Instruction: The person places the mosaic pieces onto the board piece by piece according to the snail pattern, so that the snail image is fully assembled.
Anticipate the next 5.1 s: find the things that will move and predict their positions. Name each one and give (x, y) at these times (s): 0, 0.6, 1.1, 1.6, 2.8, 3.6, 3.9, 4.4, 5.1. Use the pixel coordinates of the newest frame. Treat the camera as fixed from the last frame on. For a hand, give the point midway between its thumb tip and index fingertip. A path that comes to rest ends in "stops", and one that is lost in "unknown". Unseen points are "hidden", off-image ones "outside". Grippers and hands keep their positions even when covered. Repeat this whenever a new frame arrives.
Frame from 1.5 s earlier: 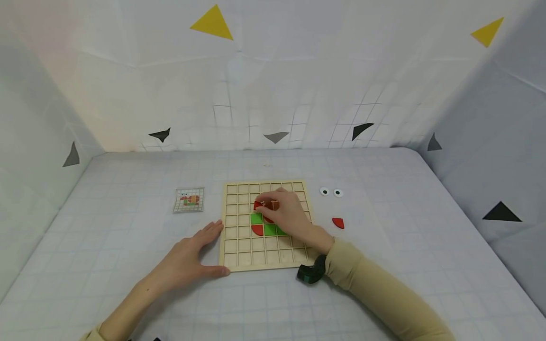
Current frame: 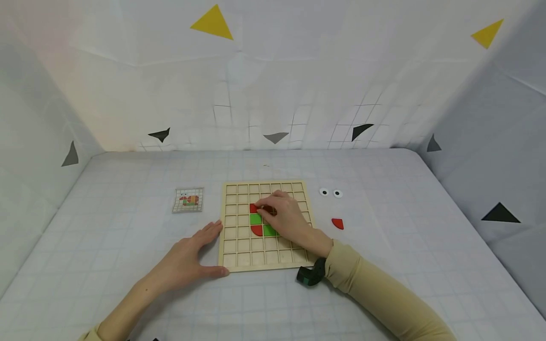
red quarter-circle tile: (338, 224) (338, 224) (338, 224) (335, 223) (324, 216) (259, 210) (248, 209) (242, 208) (243, 209)
right hand: (262, 209) (296, 207) (344, 213) (342, 222) (335, 217) (268, 210) (256, 208) (250, 207) (250, 208)

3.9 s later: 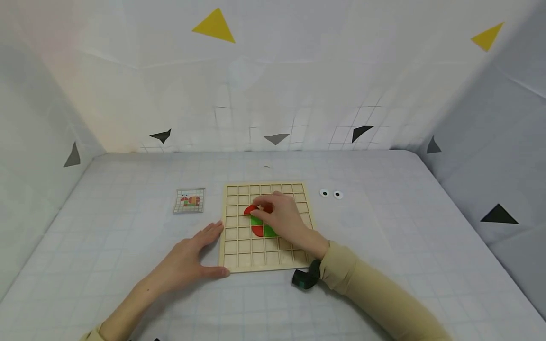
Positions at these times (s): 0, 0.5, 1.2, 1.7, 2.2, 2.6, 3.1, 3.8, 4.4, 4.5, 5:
white round eye tile: (339, 194) (339, 194) (339, 194) (339, 194) (339, 194) (338, 194) (338, 194) (339, 196) (338, 196) (338, 196) (324, 192)
right hand: (257, 208) (251, 208) (251, 209) (251, 209) (272, 203) (316, 195) (346, 194) (345, 196) (345, 196) (345, 196) (331, 193)

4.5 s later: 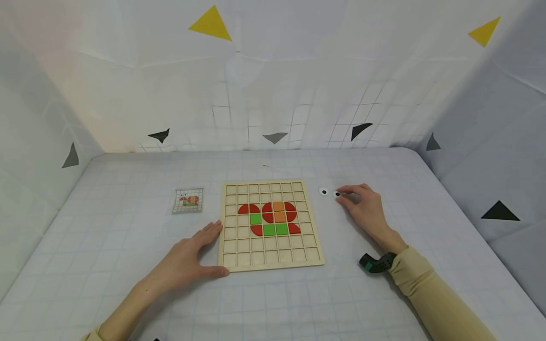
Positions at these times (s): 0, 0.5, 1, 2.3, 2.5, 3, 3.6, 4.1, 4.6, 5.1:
white round eye tile: (338, 194) (323, 190) (279, 185) (254, 196) stops
right hand: (345, 194) (331, 191) (283, 185) (259, 196) (259, 196) (261, 194) (318, 187) (332, 191) (323, 195) (322, 197)

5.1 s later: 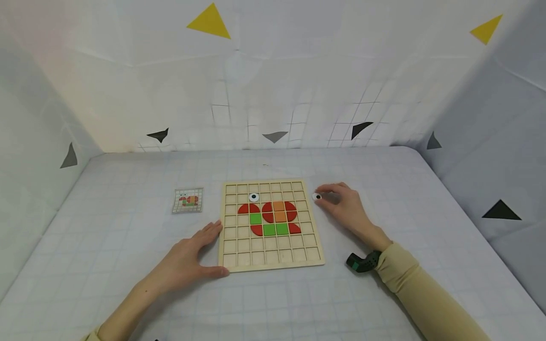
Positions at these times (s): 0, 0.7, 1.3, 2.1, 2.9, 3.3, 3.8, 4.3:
white round eye tile: (317, 197) (318, 196) (317, 197) (289, 193) (243, 192) (242, 197) stops
right hand: (322, 196) (323, 196) (323, 196) (295, 194) (248, 192) (246, 196) (245, 197) (267, 193)

